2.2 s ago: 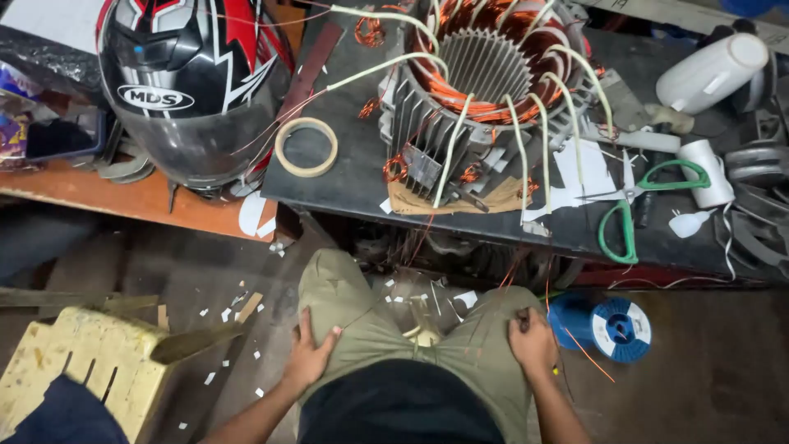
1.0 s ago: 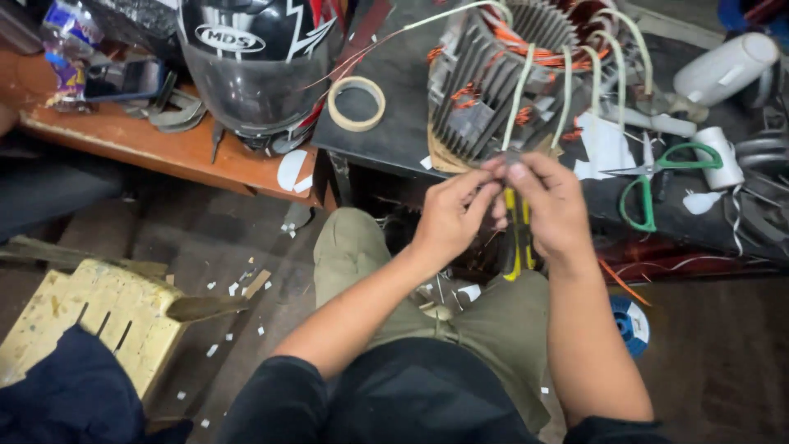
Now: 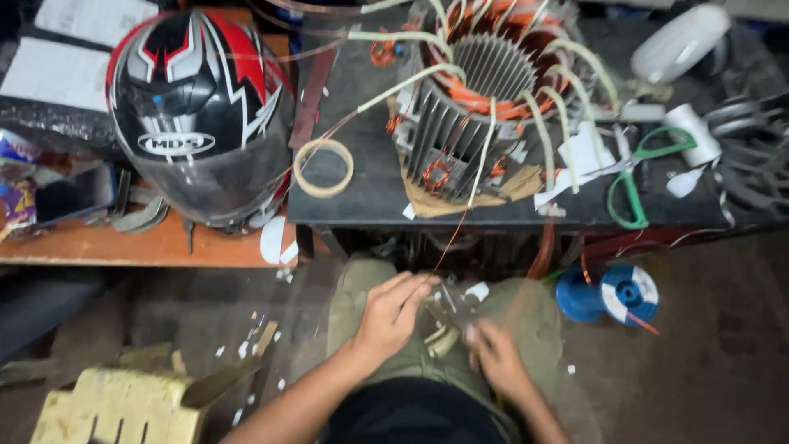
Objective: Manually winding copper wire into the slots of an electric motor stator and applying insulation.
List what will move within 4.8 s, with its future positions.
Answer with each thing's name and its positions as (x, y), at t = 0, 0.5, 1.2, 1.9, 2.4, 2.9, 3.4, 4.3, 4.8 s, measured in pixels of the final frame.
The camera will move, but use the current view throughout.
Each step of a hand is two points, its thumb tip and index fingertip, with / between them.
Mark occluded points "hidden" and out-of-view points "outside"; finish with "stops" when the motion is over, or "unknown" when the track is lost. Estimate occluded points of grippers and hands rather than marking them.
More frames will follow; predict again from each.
yellow and black utility knife: (486, 368) (598, 252) (581, 294) (583, 288) (574, 286) (567, 268) (545, 316) (532, 315) (488, 307)
copper lead wire with white sleeve: (464, 220) (483, 225) (484, 226) (479, 224) (470, 222) (452, 211) (438, 234) (449, 220) (440, 197)
left hand: (425, 287)/(437, 279) (431, 326)/(444, 319) (447, 359)/(450, 352) (437, 344)/(446, 327) (435, 350)/(444, 335) (414, 348)/(428, 358) (405, 356)/(413, 360) (408, 362)/(424, 365) (340, 249)/(347, 244)
right hand: (470, 332)/(473, 351) (493, 230)/(497, 231) (491, 306)/(471, 291) (472, 287)/(474, 287) (475, 262)/(478, 259) (481, 234)/(478, 235) (453, 316)/(445, 303) (446, 316)/(435, 301) (472, 267)/(465, 265)

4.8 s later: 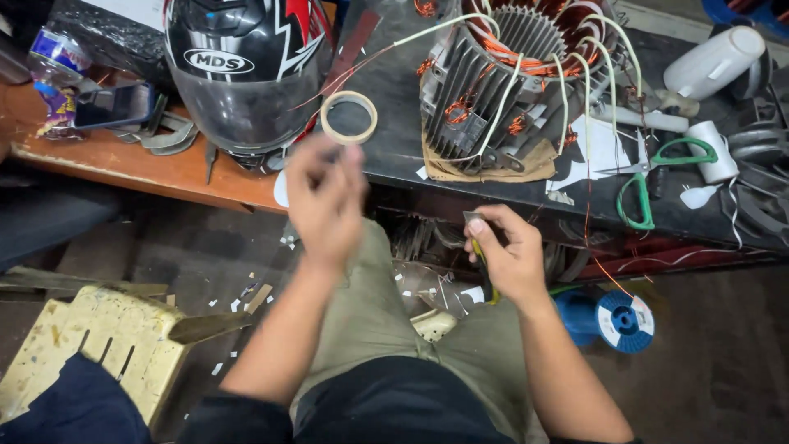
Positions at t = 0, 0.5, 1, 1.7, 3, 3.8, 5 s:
yellow and black utility knife: (482, 261) (552, 261) (575, 214) (536, 240) (484, 243) (575, 228) (600, 185)
copper lead wire with white sleeve: (454, 160) (468, 190) (456, 188) (456, 185) (457, 193) (460, 191) (463, 187)
left hand: (352, 160)/(359, 157) (437, 273)/(428, 290) (423, 268)/(428, 284) (415, 263)/(416, 280) (425, 274)/(414, 290) (433, 273)/(418, 285) (425, 271)/(409, 287)
right hand: (473, 220)/(467, 218) (461, 271)/(450, 257) (495, 215)/(496, 209) (449, 259)/(439, 244) (476, 203)/(469, 205) (483, 222)/(492, 231) (491, 161)/(491, 153)

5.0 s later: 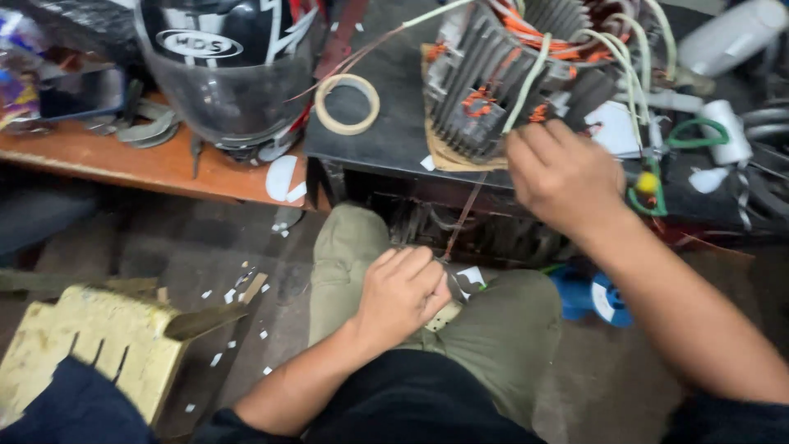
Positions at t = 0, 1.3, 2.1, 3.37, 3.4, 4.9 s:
yellow and black utility knife: (634, 180) (488, 252) (617, 192) (593, 207) (608, 190) (627, 198)
copper lead wire with white sleeve: (481, 183) (455, 161) (481, 178) (475, 181) (472, 175) (478, 181)
left hand: (442, 273)/(425, 290) (410, 256)/(435, 242) (454, 266)/(435, 286) (444, 263)/(424, 284) (442, 263)/(423, 283) (460, 278)/(439, 294)
right hand: (512, 154)/(511, 145) (478, 194)/(472, 196) (504, 166)/(504, 156) (490, 205)/(486, 194) (498, 186)/(497, 176) (491, 231)/(488, 221)

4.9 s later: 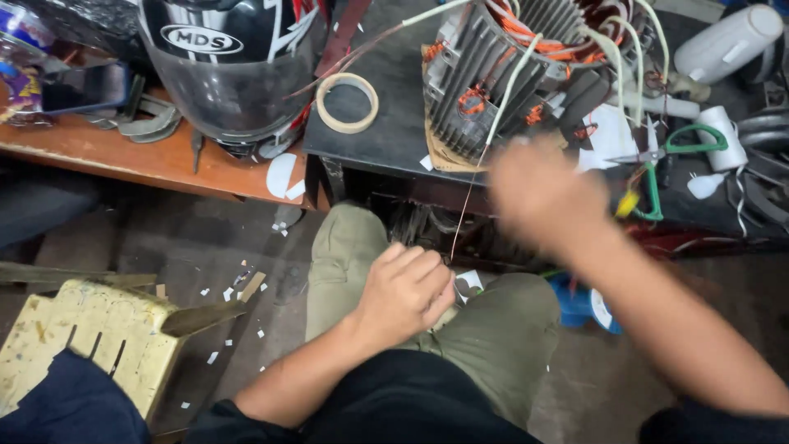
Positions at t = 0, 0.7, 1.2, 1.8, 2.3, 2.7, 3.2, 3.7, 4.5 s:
yellow and black utility knife: (619, 201) (592, 221) (565, 234) (520, 215) (592, 257) (624, 193) (588, 233) (568, 231) (552, 247)
left hand: (454, 278)/(433, 294) (447, 276)/(432, 284) (440, 269)/(425, 288) (435, 277)/(415, 296) (416, 233)/(407, 235) (451, 272)/(439, 283) (441, 277)/(430, 288) (440, 275)/(428, 291) (417, 269)/(407, 291)
right hand: (485, 233)/(483, 222) (475, 242)/(470, 242) (457, 257)/(458, 253) (491, 201)/(493, 201) (494, 210)/(499, 216) (495, 184)/(491, 176) (467, 250)/(471, 248) (461, 250)/(458, 242) (454, 264)/(439, 239)

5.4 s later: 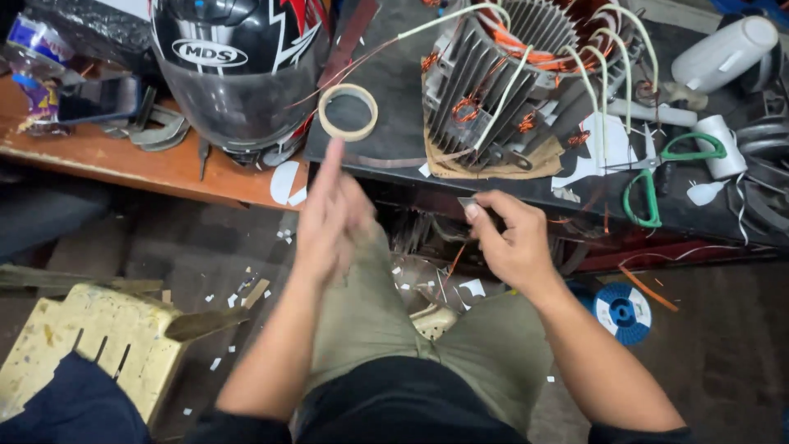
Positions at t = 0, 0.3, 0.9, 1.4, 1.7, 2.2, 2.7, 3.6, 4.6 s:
yellow and black utility knife: (488, 228) (493, 229) (614, 221) (601, 240) (579, 268) (483, 275) (554, 337) (611, 168) (611, 168)
copper lead wire with white sleeve: (444, 157) (454, 186) (471, 191) stops
left hand: (347, 215)/(347, 151) (417, 249)/(414, 259) (442, 289)/(424, 303) (442, 295)/(423, 305) (435, 296)/(415, 315) (341, 198)/(358, 215) (370, 289)/(339, 255) (421, 264)/(372, 215) (349, 275)/(343, 253)
right hand: (471, 207)/(465, 213) (483, 219)/(484, 216) (479, 219)/(483, 219) (479, 250)/(470, 247) (467, 274)/(462, 268) (486, 234)/(477, 240) (564, 289)/(562, 293) (504, 298)/(551, 291) (527, 358)/(546, 336)

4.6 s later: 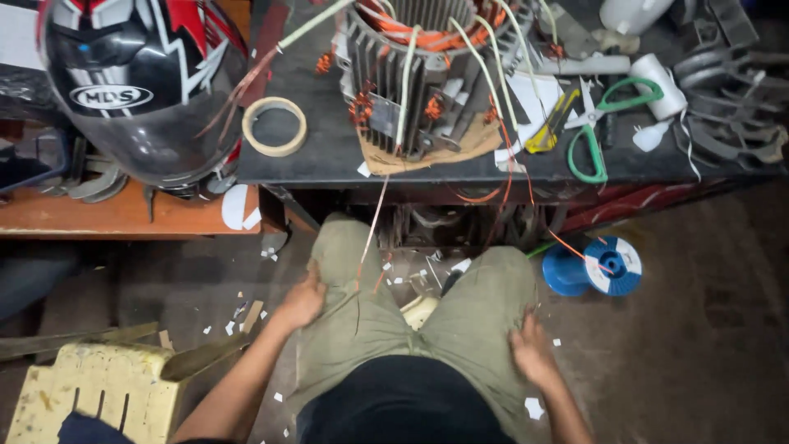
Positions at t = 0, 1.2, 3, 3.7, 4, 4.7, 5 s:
yellow and black utility knife: (554, 121) (728, 217) hidden (471, 180) (459, 149) (450, 202) (565, 170)
copper lead wire with white sleeve: (383, 194) (376, 184) (424, 58) (427, 184) (420, 189) (415, 194) (426, 190)
left hand: (322, 282)/(314, 260) (389, 175)/(407, 139) (555, 116)/(616, 0) (395, 308)/(394, 299) (401, 344)/(399, 329) (395, 343)/(379, 342) (390, 332)/(390, 329)
right hand: (513, 329)/(530, 304) (712, 242)/(712, 193) outside/(776, 300) (459, 186)/(450, 158) (437, 146)/(452, 140) (447, 198)/(450, 216) (418, 185)/(462, 161)

